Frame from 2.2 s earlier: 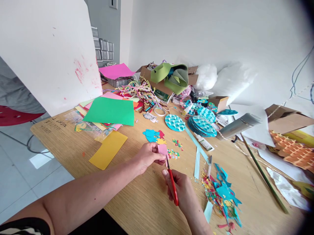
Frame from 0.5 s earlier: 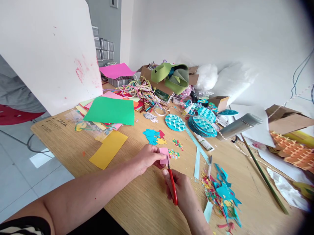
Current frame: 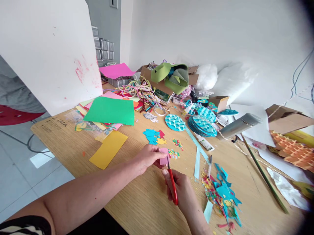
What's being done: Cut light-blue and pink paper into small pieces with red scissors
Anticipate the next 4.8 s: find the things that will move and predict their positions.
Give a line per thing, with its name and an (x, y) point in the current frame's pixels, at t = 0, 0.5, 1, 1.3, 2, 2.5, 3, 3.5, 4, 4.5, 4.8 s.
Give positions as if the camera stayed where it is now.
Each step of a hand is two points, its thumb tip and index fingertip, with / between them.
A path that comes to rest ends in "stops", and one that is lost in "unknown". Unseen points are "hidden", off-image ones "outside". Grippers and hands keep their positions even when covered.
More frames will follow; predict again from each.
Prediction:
red-handled scissors: (172, 181) (172, 181) (172, 181) (172, 181) (172, 181) (172, 181) (176, 180) (183, 176) (174, 183) stops
small pink paper piece: (164, 156) (164, 158) (165, 159) (165, 160) (165, 162) (165, 163) (164, 158) (168, 160) (163, 148) stops
left hand: (169, 156)/(168, 157) (169, 158)/(167, 159) (170, 159)/(167, 160) (169, 157)/(164, 157) (169, 158)/(164, 160) (169, 160)/(164, 161) (168, 153)/(164, 155) (172, 164)/(170, 166) (168, 152)/(168, 155) (169, 154)/(167, 157) (170, 155)/(167, 157)
right hand: (161, 169)/(167, 185) (160, 169)/(166, 185) (161, 169)/(166, 185) (161, 168)/(166, 185) (161, 168)/(166, 185) (161, 168)/(166, 185) (165, 166)/(167, 183) (169, 166)/(169, 174) (162, 169)/(165, 185) stops

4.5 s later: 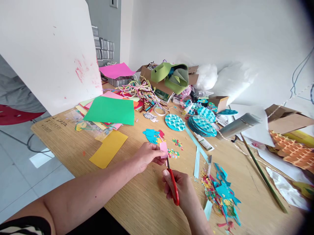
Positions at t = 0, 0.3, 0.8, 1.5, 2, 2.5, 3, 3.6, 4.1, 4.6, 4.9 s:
small pink paper piece: (163, 149) (164, 150) (164, 150) (164, 152) (165, 152) (165, 153) (165, 154) (165, 156) (165, 157) stops

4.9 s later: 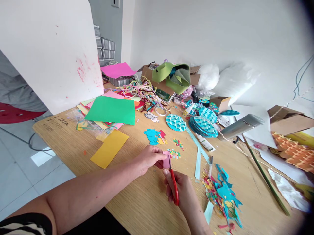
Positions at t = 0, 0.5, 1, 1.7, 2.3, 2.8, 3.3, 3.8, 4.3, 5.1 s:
red-handled scissors: (174, 182) (174, 182) (174, 182) (174, 181) (179, 178) (182, 176) (173, 182) stops
small pink paper piece: (166, 159) (166, 160) (167, 161) (167, 162) (166, 159) (167, 156) (165, 150) stops
right hand: (161, 169)/(165, 185) (162, 168)/(165, 185) (161, 168)/(165, 184) (162, 167)/(166, 184) (165, 166)/(169, 180) (168, 164)/(170, 178) (161, 169)/(165, 185) stops

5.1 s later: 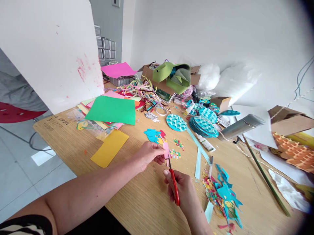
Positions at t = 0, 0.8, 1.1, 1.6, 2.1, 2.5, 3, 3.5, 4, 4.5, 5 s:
small pink paper piece: (166, 151) (166, 152) (167, 153) (167, 153) (168, 153) (168, 153) (168, 154) (167, 154) (167, 155) stops

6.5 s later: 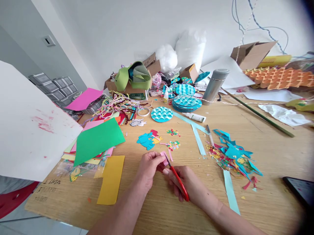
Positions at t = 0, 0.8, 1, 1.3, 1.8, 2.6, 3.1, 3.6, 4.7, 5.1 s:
red-handled scissors: (178, 180) (177, 179) (178, 179) (178, 179) (182, 171) (177, 180) stops
small pink paper piece: (164, 159) (165, 161) (166, 161) (166, 162) (166, 161) (159, 150) stops
left hand: (167, 157)/(165, 162) (166, 156)/(164, 161) (166, 157)/(165, 162) (167, 157)/(165, 163) (167, 155)/(166, 159) (161, 150)/(160, 155) stops
right hand: (161, 169)/(171, 184) (161, 168)/(172, 183) (162, 166)/(172, 183) (162, 167)/(171, 184) (165, 165)/(170, 172) (162, 169)/(171, 187) stops

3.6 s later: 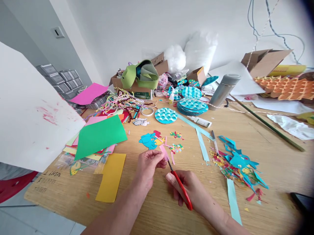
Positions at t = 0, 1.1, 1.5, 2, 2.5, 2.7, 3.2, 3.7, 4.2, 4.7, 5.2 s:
small pink paper piece: (164, 153) (163, 153) (163, 153) (164, 153) (165, 155) (165, 155) (165, 155) (166, 156) (166, 157) stops
left hand: (167, 153)/(165, 157) (166, 153)/(165, 158) (166, 153)/(165, 158) (166, 154)/(165, 158) (167, 155)/(166, 159) (168, 156)/(167, 159) (169, 157)/(167, 160) (168, 155)/(168, 160) (168, 157)/(168, 162) stops

